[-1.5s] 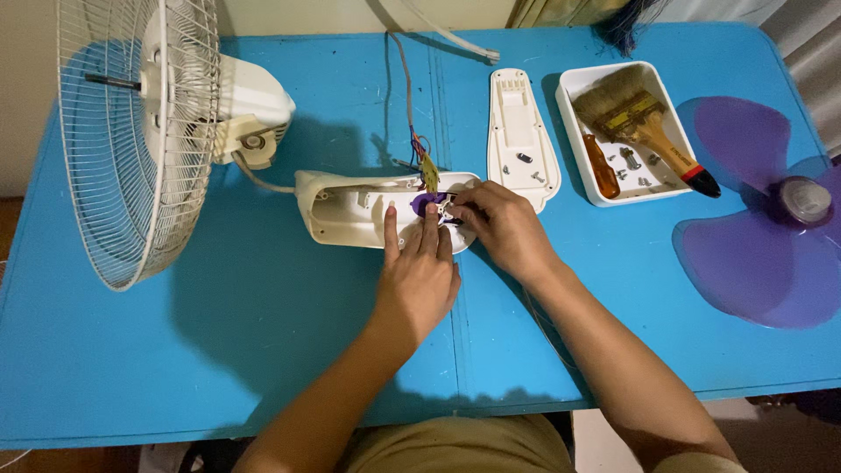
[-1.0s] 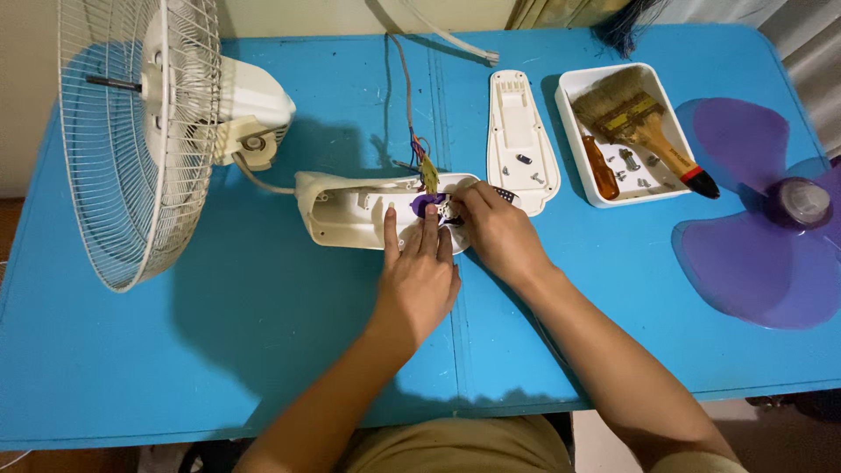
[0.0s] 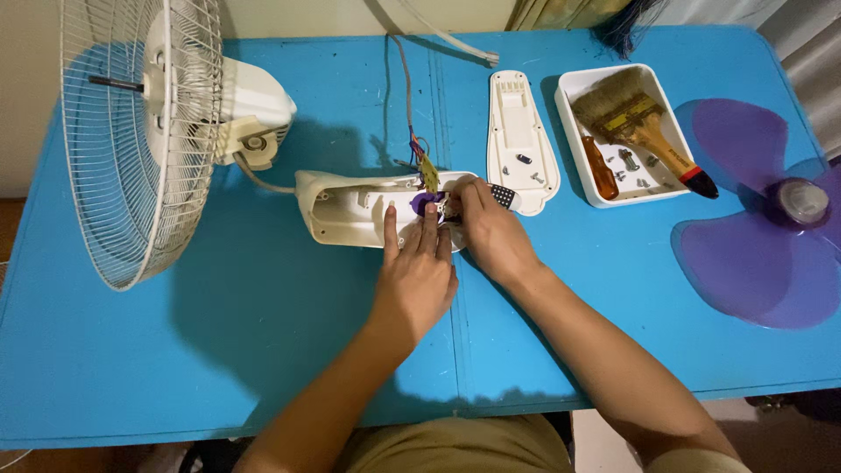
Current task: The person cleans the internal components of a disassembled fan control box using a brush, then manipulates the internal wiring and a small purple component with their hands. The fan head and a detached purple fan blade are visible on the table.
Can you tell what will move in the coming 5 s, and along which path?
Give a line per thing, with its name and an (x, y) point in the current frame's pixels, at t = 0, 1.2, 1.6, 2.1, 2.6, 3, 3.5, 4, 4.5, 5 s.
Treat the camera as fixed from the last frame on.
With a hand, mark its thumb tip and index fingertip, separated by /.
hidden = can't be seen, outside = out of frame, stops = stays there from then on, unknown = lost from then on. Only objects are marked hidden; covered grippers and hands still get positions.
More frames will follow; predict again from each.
left hand: (445, 270)/(438, 228) (443, 248)/(434, 214) (444, 249)/(434, 210) (443, 254)/(433, 210) (443, 251)/(433, 210) (444, 252)/(434, 210) (443, 251)/(434, 210) (443, 250)/(434, 211) (442, 255)/(430, 213) (444, 260)/(434, 226)
right hand: (461, 215)/(459, 195) (456, 202)/(449, 192) (457, 203)/(454, 194) (455, 198)/(453, 193) (456, 204)/(453, 192) (456, 199)/(455, 192) (461, 199)/(459, 191) (454, 199)/(455, 190) (455, 201)/(453, 191) (464, 208)/(462, 191)

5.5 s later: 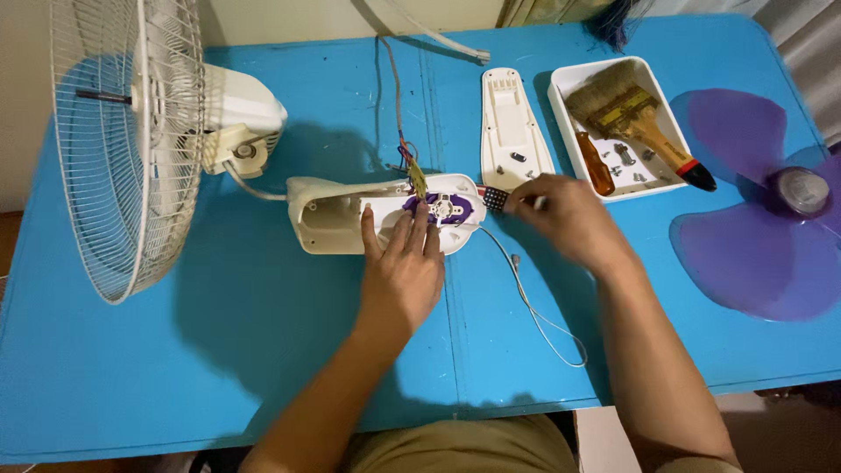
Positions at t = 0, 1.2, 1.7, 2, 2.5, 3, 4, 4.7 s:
left hand: (435, 253)/(428, 221) (478, 282)/(476, 251) (485, 293)/(480, 267) (481, 290)/(477, 267) (478, 288)/(477, 264) (475, 278)/(472, 248) (462, 269)/(453, 238) (464, 270)/(458, 241)
right hand: (517, 211)/(511, 205) (546, 238)/(542, 230) (489, 227)/(481, 212) (474, 229)/(469, 218) (471, 222)/(472, 211) (484, 231)/(475, 218) (472, 207)/(479, 218) (464, 216)/(463, 204)

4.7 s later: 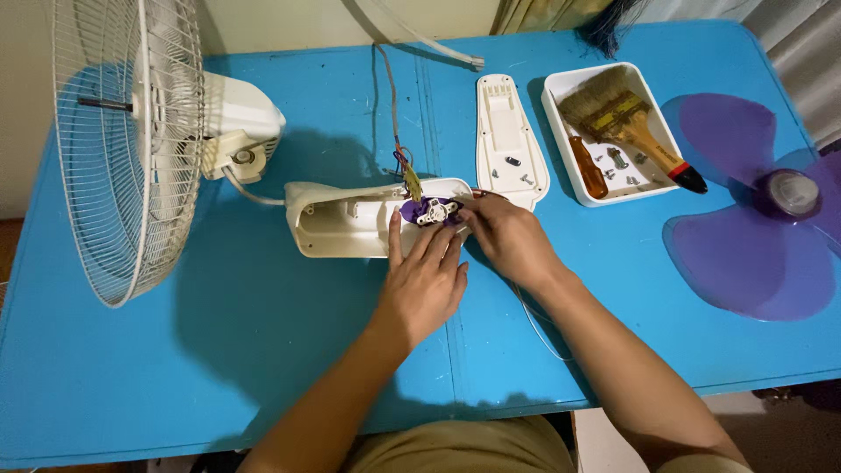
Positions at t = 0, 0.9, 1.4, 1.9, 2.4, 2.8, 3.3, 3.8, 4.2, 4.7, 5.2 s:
left hand: (463, 266)/(457, 238) (446, 238)/(436, 218) (446, 236)/(435, 212) (445, 237)/(427, 214) (441, 243)/(428, 217) stops
right hand: (463, 213)/(462, 202) (463, 209)/(456, 221) (457, 213)/(449, 228) (454, 215)/(448, 225) (449, 206)/(449, 203) (450, 205)/(452, 204) (448, 205)/(453, 203) (448, 208)/(456, 207) (446, 207)/(446, 194) stops

